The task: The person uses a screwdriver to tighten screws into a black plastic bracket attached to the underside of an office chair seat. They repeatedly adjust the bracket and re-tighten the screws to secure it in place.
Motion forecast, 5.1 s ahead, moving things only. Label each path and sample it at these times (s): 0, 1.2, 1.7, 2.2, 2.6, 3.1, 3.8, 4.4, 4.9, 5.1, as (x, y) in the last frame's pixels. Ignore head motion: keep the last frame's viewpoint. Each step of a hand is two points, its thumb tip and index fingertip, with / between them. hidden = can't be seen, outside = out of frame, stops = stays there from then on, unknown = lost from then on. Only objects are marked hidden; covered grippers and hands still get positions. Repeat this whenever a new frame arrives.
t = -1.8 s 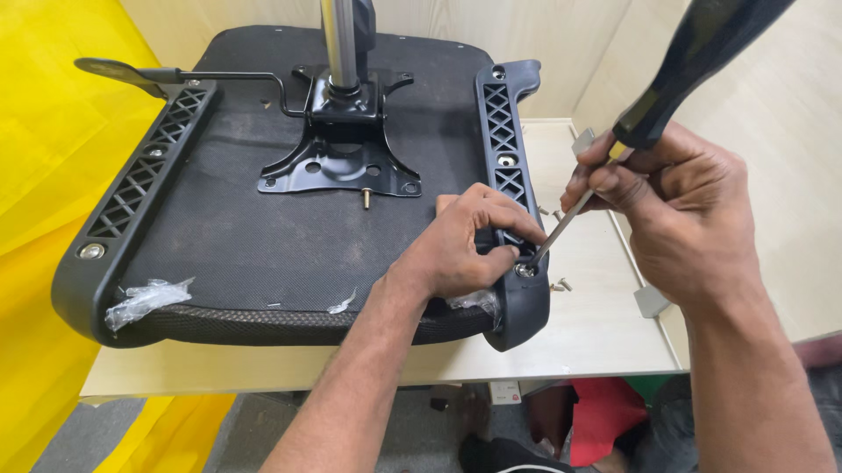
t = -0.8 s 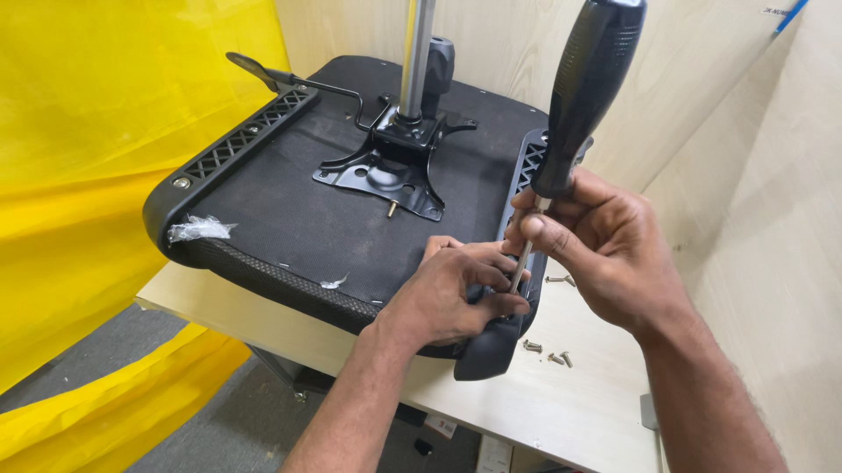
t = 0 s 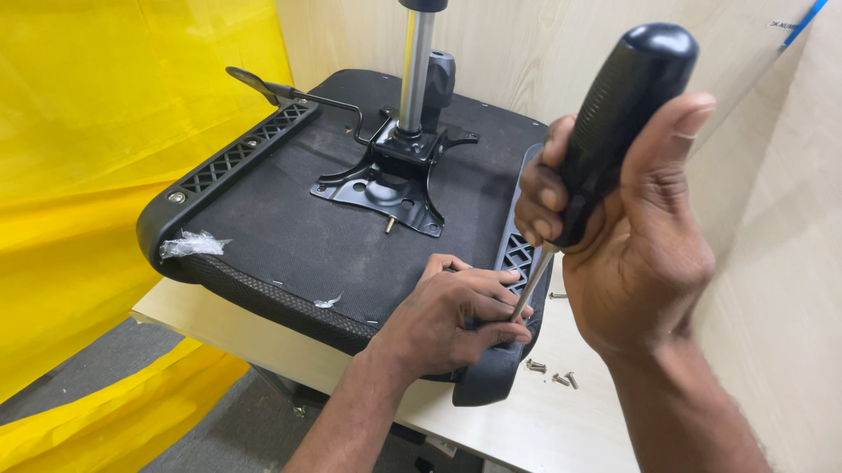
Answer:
black-handled screwdriver: (592, 171) (616, 184) (582, 159) (591, 158) (606, 173) (605, 185) (637, 233) (624, 209) (650, 194) (645, 193)
left hand: (527, 342)/(519, 335) (524, 343)/(517, 329) (512, 314)/(526, 299) (524, 372)/(528, 338) (529, 360)/(525, 337) (537, 359)/(529, 328) (530, 361)/(534, 336) (529, 337)/(536, 332) (533, 345)/(533, 331) (535, 347)/(535, 331)
right hand: (696, 136)/(559, 174) (738, 99)/(577, 209) (748, 89)/(610, 138) (731, 63)/(620, 80) (751, 64)/(636, 78) (758, 93)/(642, 108) (793, 119)/(631, 154) (747, 82)/(647, 116) (830, 115)/(707, 126) (820, 111)/(700, 140)

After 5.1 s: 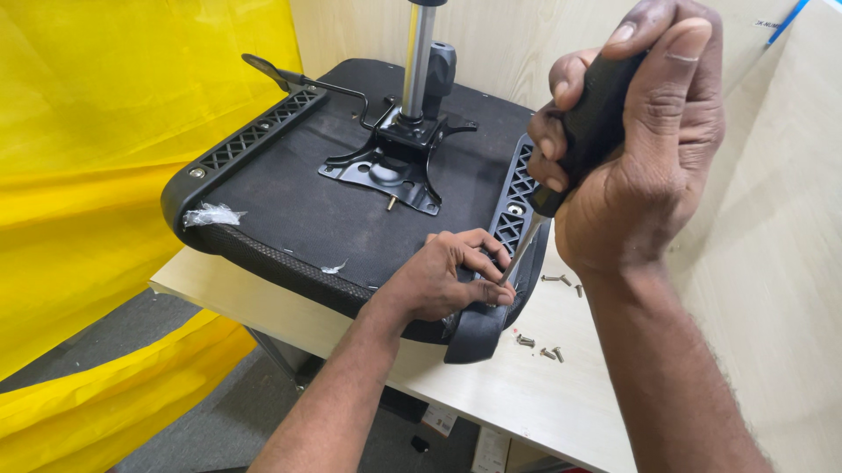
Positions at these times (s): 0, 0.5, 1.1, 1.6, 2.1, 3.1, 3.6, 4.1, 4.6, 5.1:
black-handled screwdriver: (579, 147) (608, 148) (606, 127) (555, 140) (571, 143) (584, 142) (601, 139) (601, 153) (590, 151) (587, 150)
left hand: (511, 305)/(513, 292) (511, 310)/(511, 293) (514, 308)/(509, 291) (512, 306)/(506, 292) (511, 307)/(505, 293) (511, 308)/(504, 295) (506, 282)/(510, 283) (510, 294)/(509, 284) (508, 290)/(507, 286) (505, 286)/(507, 291)
right hand: (698, 77)/(619, 103) (737, 50)/(641, 104) (718, 48)/(587, 135) (659, 30)/(565, 66) (691, 59)/(554, 156) (708, 32)/(577, 93) (735, 68)/(596, 104) (704, 72)/(620, 79) (689, 75)/(608, 77) (698, 62)/(605, 77)

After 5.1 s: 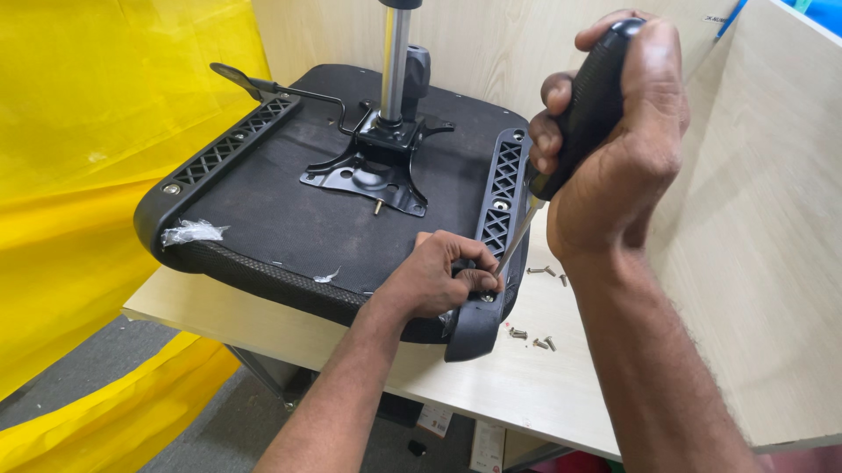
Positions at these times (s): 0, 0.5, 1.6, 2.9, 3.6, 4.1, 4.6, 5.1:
black-handled screwdriver: (574, 142) (594, 121) (594, 136) (590, 129) (577, 141) (566, 140) (553, 141) (538, 138)
left hand: (497, 280)/(499, 285) (498, 282)/(500, 282) (496, 286)/(498, 287) (491, 304)/(491, 289) (492, 286)/(505, 282) (503, 295)/(502, 285) stops
right hand: (673, 54)/(584, 72) (711, 37)/(591, 102) (690, 8)/(626, 81) (719, 26)/(590, 146) (672, 62)/(581, 66) (667, 64)/(553, 98) (593, 88)/(616, 14) (549, 123)/(586, 27)

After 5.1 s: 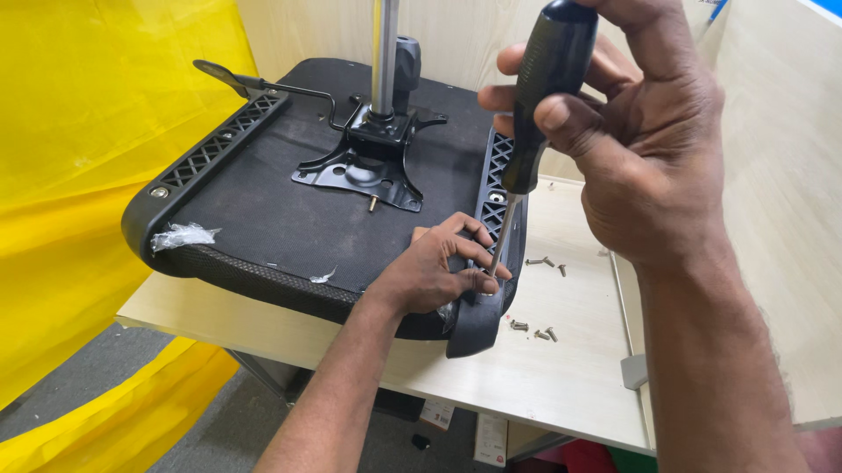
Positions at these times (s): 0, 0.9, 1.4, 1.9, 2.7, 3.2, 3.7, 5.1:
black-handled screwdriver: (533, 131) (534, 137) (533, 139) (539, 140) (562, 143) (563, 138) (585, 128) (593, 124)
left hand: (500, 296)/(507, 277) (490, 282)/(501, 284) (490, 278)/(493, 281) (488, 290)/(502, 268) (499, 287)/(508, 274) (495, 285)/(503, 277) (499, 338)/(509, 274) (508, 337)/(502, 224)
right hand: (543, 117)/(579, 17) (523, 102)/(564, 15) (538, 92)/(565, 19) (549, 92)/(582, 27) (572, 82)/(615, 28) (640, 52)/(599, 59) (676, 7)/(591, 68) (695, 4)/(604, 100)

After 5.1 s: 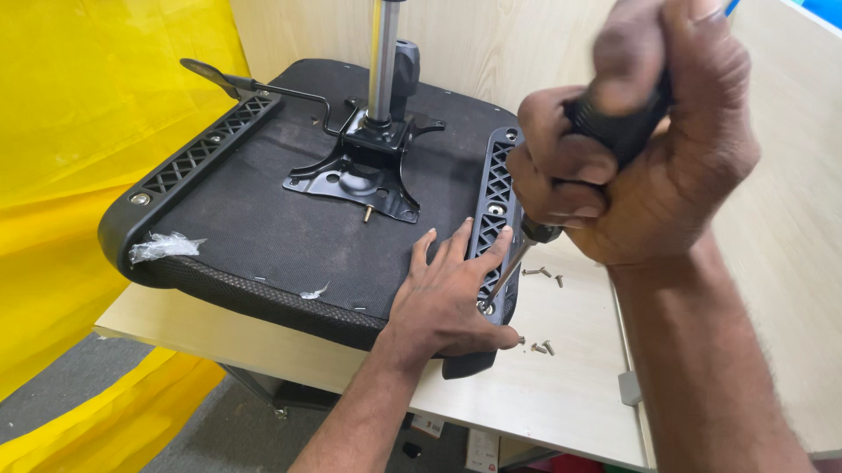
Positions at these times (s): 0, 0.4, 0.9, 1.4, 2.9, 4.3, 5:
black-handled screwdriver: (608, 138) (539, 147) (547, 160) (622, 152) (552, 144) (578, 138) (547, 143)
left hand: (507, 351)/(501, 234) (510, 352)/(501, 233) (508, 348)/(500, 234) (506, 354)/(500, 237) (505, 349)/(505, 236) (506, 289)/(506, 291) (502, 301)/(497, 295)
right hand: (724, 12)/(622, 113) (653, 56)/(562, 116) (713, 58)/(595, 117) (759, 64)/(649, 83) (634, 54)/(577, 97) (684, 62)/(620, 87) (658, 82)/(588, 113)

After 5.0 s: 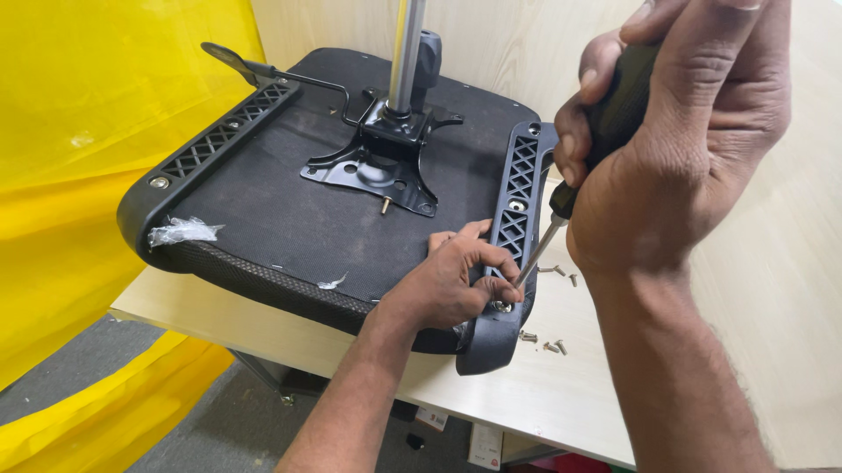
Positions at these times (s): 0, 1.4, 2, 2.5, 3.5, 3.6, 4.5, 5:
black-handled screwdriver: (603, 142) (613, 141) (612, 133) (595, 136) (581, 139) (594, 144) (609, 149) (587, 126)
left hand: (524, 300)/(519, 295) (517, 304)/(519, 297) (512, 308)/(517, 299) (497, 302)/(516, 299) (524, 315)/(512, 301) (524, 311)/(518, 306) (530, 325)/(526, 307) (532, 325)/(520, 308)
right hand: (738, 83)/(647, 113) (782, 45)/(668, 94) (741, 36)/(651, 106) (701, 37)/(629, 74) (693, 48)/(605, 83) (730, 43)/(633, 82) outside/(667, 94) (775, 24)/(643, 85)

